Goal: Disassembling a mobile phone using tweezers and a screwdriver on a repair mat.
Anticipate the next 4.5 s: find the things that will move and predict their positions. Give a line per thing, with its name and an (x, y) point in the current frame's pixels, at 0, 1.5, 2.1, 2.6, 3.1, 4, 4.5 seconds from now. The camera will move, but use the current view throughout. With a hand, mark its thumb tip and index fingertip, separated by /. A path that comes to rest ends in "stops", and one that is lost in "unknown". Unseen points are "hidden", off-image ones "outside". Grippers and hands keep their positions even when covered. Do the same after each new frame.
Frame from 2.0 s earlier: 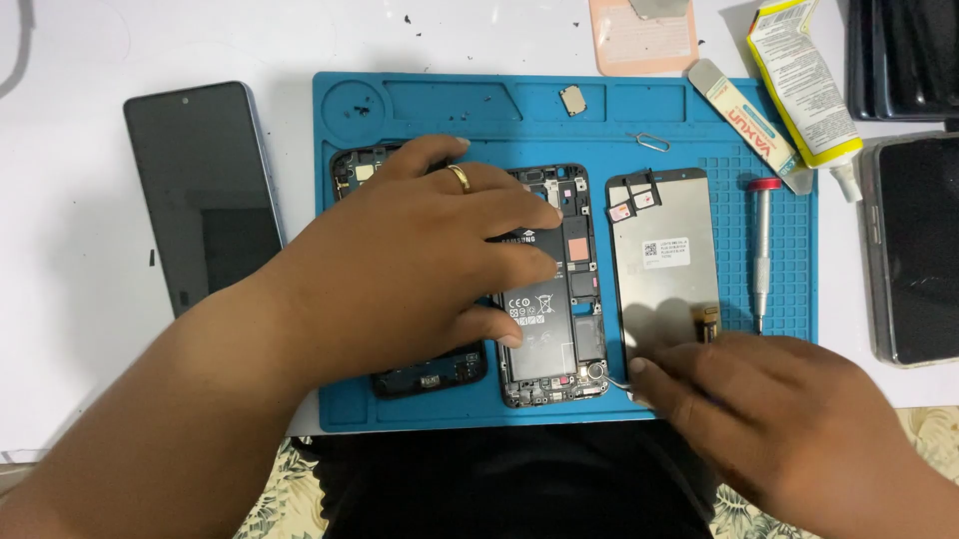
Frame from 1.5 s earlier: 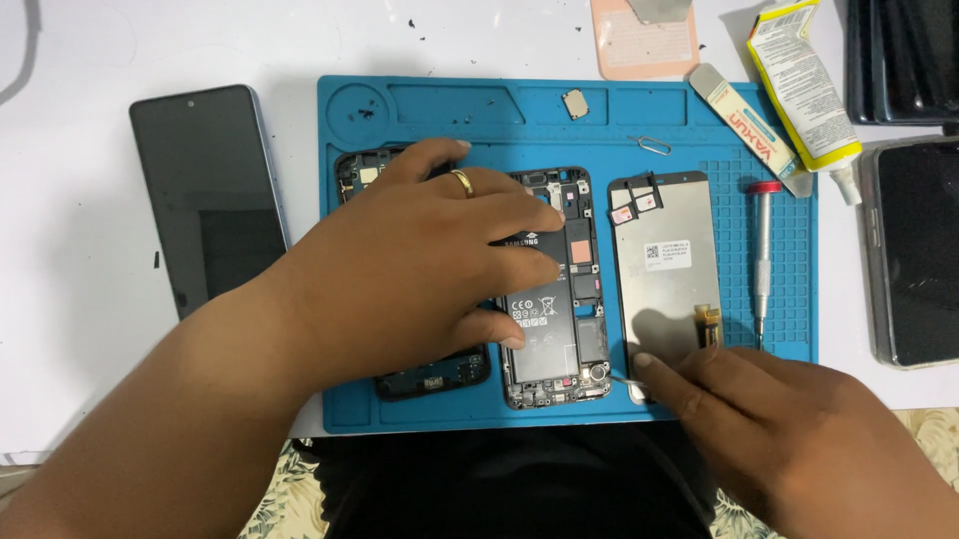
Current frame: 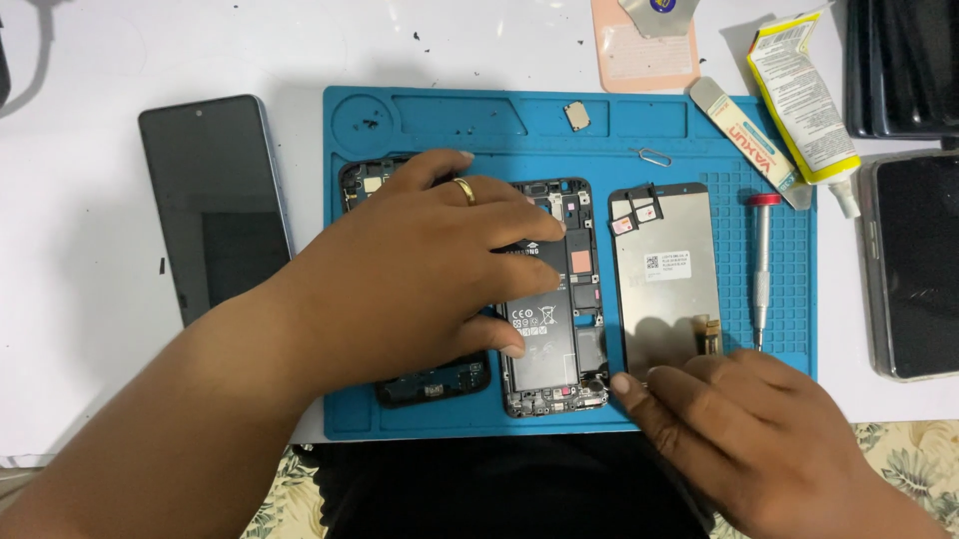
curved metal tweezers: (611, 383) (656, 350) (758, 320) (760, 321) (755, 326) (684, 193) (486, 222)
black SIM tray with white card: (646, 210) (646, 210) (646, 210) (646, 210) (646, 210) (650, 174) (436, 222)
small round vibration motor: (601, 379) hidden hidden hidden hidden (439, 326) (439, 326)
left hand: (506, 358)/(536, 296) (442, 301)/(447, 289) (409, 299)/(368, 339) (409, 320)/(367, 338) (414, 321)/(384, 330) (417, 180)/(434, 176) (282, 56)/(286, 37)
right hand: (630, 407)/(625, 385) (666, 374)/(658, 327) (756, 328)/(753, 296) (756, 327)/(754, 297) (755, 324)/(746, 304) (661, 236)/(685, 189) (468, 264)/(474, 230)

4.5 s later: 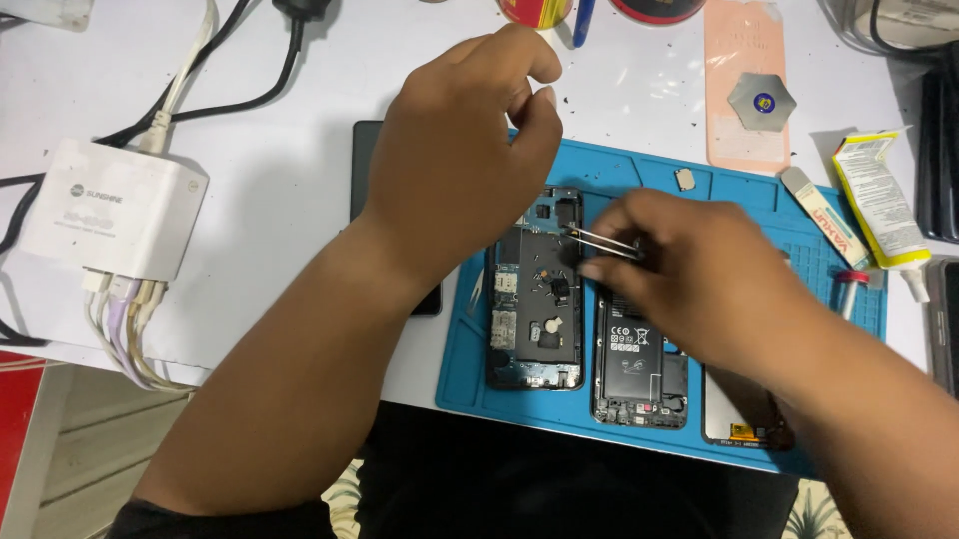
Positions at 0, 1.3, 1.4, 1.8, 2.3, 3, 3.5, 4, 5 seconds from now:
curved metal tweezers: (611, 246) (660, 279) (585, 301) (587, 292) (766, 313) (707, 390) (643, 427) (670, 472) (791, 283)
phone midframe with Samsung battery: (641, 341) (641, 341) (641, 341) (641, 341) (641, 341) (641, 341) (642, 324) (650, 324) (705, 256)
black SIM tray with white card: (569, 240) (557, 259) stops
left hand: (528, 100)/(541, 89) (550, 126)/(560, 118) (547, 125)/(560, 114) (557, 131)/(564, 123) (625, 292)/(627, 261) (601, 342)/(630, 283) (588, 288)/(667, 247) (580, 276)/(677, 222) (684, 258)/(660, 276)
right hand: (589, 277)/(599, 251) (642, 303)/(644, 289) (593, 317)/(572, 306) (576, 302)/(552, 280) (779, 340)/(748, 297) (720, 414)/(694, 378) (629, 428)/(648, 367) (646, 423)/(658, 391) (782, 202)/(778, 200)

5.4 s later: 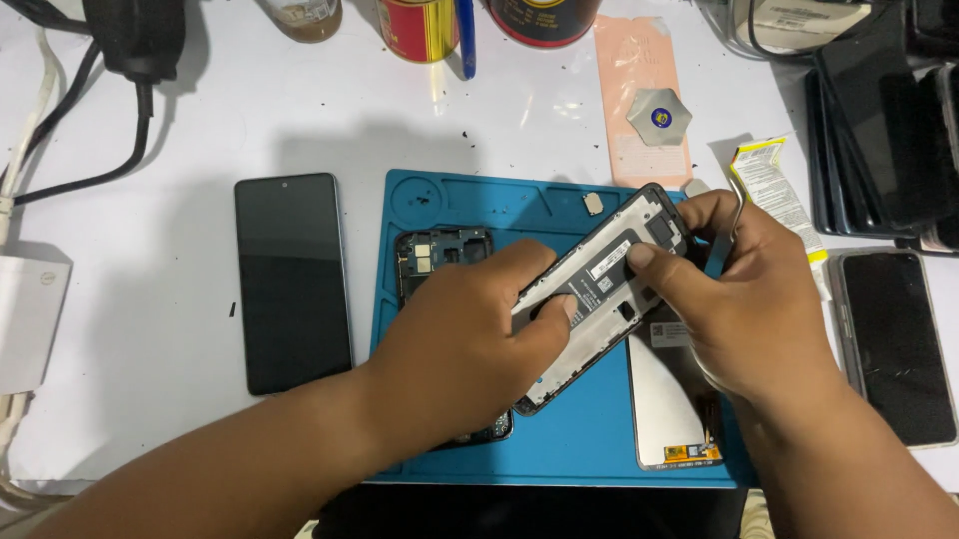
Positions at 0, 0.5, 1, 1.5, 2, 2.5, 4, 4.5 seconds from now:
curved metal tweezers: (727, 237) (738, 238) (748, 239) (755, 239) (787, 282) (757, 367) (698, 359) (831, 412)
phone midframe with Samsung battery: (592, 299) (600, 297) (605, 296) (610, 289) (600, 314) (641, 290) (457, 345) (457, 345)
left hand: (564, 303)/(557, 315) (569, 302)/(574, 309) (570, 304)/(572, 305) (574, 305)/(562, 314) (524, 232)/(534, 199) (459, 205)/(441, 163) (516, 430)/(478, 337) (670, 503)/(654, 434)
right hand: (639, 249)/(666, 241) (646, 252)/(677, 243) (651, 251)/(686, 246) (656, 249)/(698, 245) (680, 319)/(681, 260) (655, 370)/(662, 327) (675, 362)/(745, 286) (760, 386)/(762, 321)

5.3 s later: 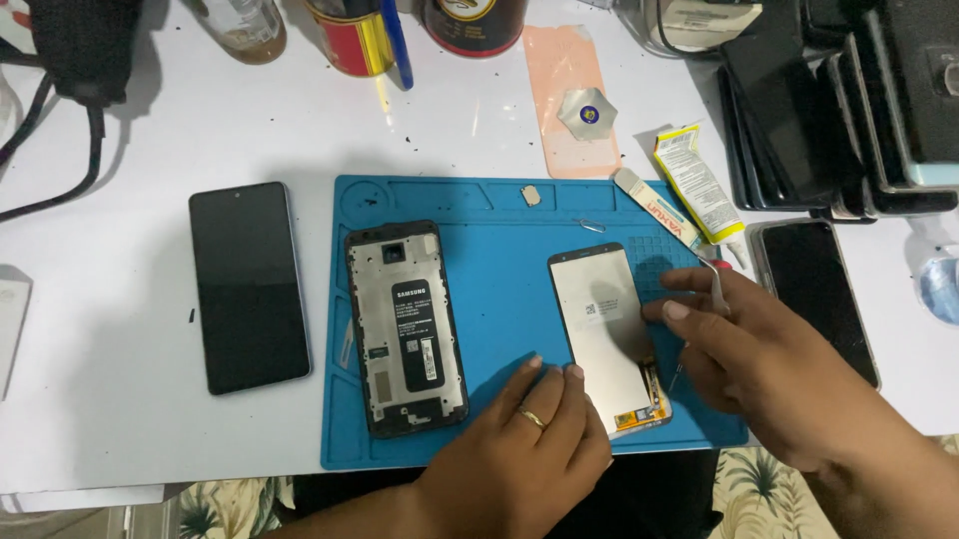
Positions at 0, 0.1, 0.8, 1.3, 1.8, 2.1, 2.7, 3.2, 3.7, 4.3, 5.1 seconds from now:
curved metal tweezers: (718, 293) (716, 289) (680, 302) (558, 275) (480, 282) (475, 288) (498, 291) (600, 238) (633, 222) (641, 222) (645, 270)
phone display panel with silver back: (608, 340) (608, 340) (592, 336) (461, 290) (403, 326) (398, 332) (400, 330) (405, 324) (420, 319) (444, 323) (245, 290)
smartphone with light blue edge: (249, 287) (249, 287) (249, 287) (249, 287) (249, 287) (248, 281) (126, 257) (96, 265) stops
left hand: (596, 447)/(592, 421) (593, 456)/(598, 419) (593, 425)/(565, 411) (399, 410)/(407, 362) (320, 370)/(260, 323) (311, 324)/(197, 268) (173, 300)/(90, 272) (478, 347)/(355, 258) (451, 339)/(369, 240) (458, 325)/(411, 253) (300, 287)/(164, 233)
right hand: (670, 304)/(653, 285) (670, 303)/(650, 285) (629, 314)/(663, 355) (518, 293)/(510, 265) (434, 306)/(415, 300) (421, 315)/(434, 265) (456, 313)/(456, 286) (543, 243)/(539, 237) (577, 231)/(571, 213) (582, 237)/(579, 216) (584, 278)/(594, 271)

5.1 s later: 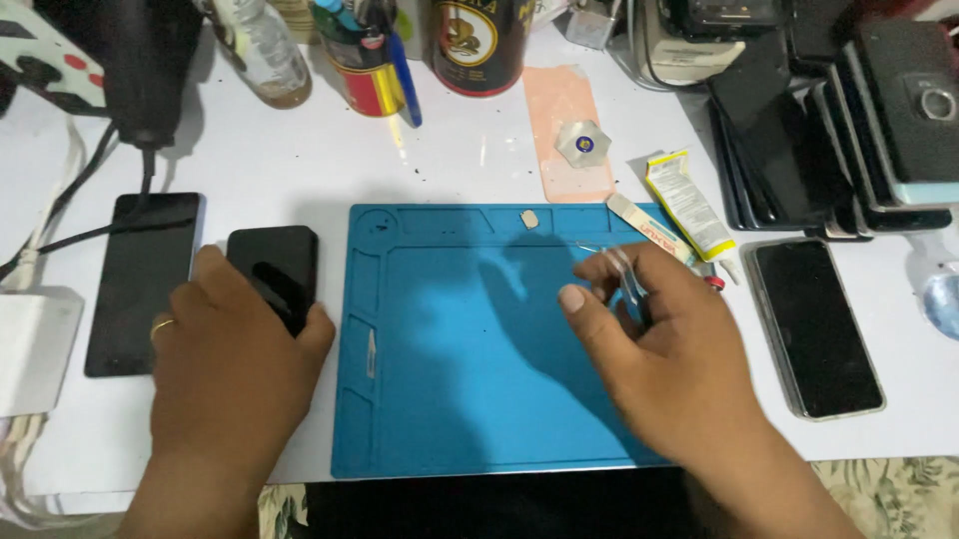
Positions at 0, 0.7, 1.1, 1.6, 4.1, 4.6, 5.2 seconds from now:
curved metal tweezers: (629, 287) (785, 149) (777, 136) (792, 134) (631, 302) (631, 302) hidden
dark blue Oppo phone: (772, 138) (773, 126) (769, 122) (776, 115) (478, 317) (473, 318) (468, 324)
yellow 9D screen protector card: hidden hidden hidden hidden hidden (708, 157) (632, 135)
left hand: (318, 305)/(204, 257) (458, 349)/(458, 331) (445, 348)/(451, 334) (441, 347)/(447, 334) (491, 300)/(480, 291) (488, 290)/(490, 273) (519, 307)/(506, 266)
right hand: (573, 295)/(584, 289) (743, 173)/(813, 113) (736, 161)/(794, 119) (744, 164)/(804, 122) unknown

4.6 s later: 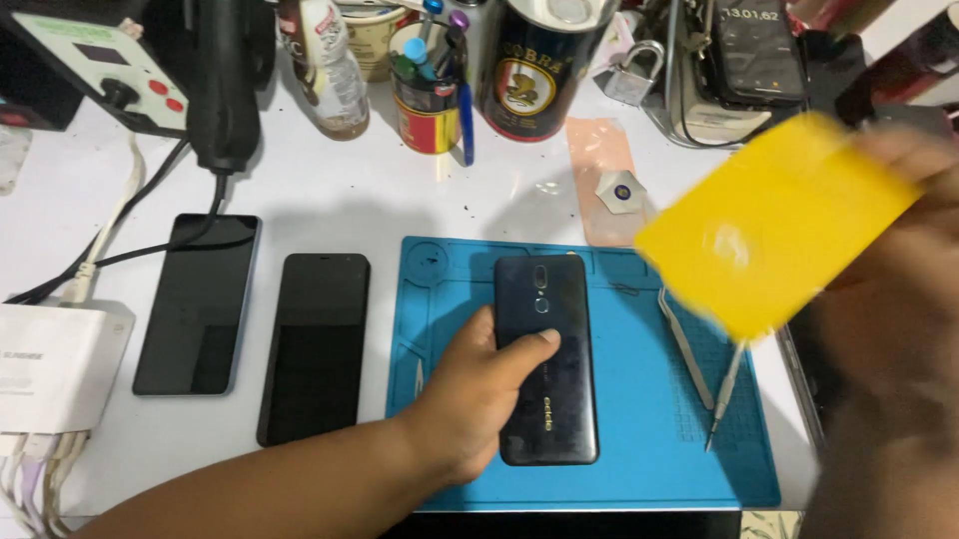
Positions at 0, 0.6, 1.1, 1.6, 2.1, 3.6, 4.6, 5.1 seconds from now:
dark blue Oppo phone: (545, 359) (552, 374) (538, 361) (560, 353) (556, 348) (577, 385) (582, 416) (604, 407)
yellow 9D screen protector card: (776, 225) (698, 197) (712, 222) (713, 230) (721, 250) (707, 228) (615, 255) (614, 247)
left hand: (555, 331)/(550, 314) (602, 353)/(571, 309) (590, 340)/(554, 305) (577, 329)/(561, 298) (574, 321)/(565, 310) (603, 367)/(602, 346) (601, 424)/(632, 384) (596, 407)/(621, 390)
right hand: (854, 222)/(868, 155) (667, 264)/(657, 240) (656, 295)/(653, 259) (633, 314)/(638, 296) (617, 332)/(621, 321) (628, 318)/(628, 293) (598, 356)/(598, 325) (606, 346)/(603, 310)

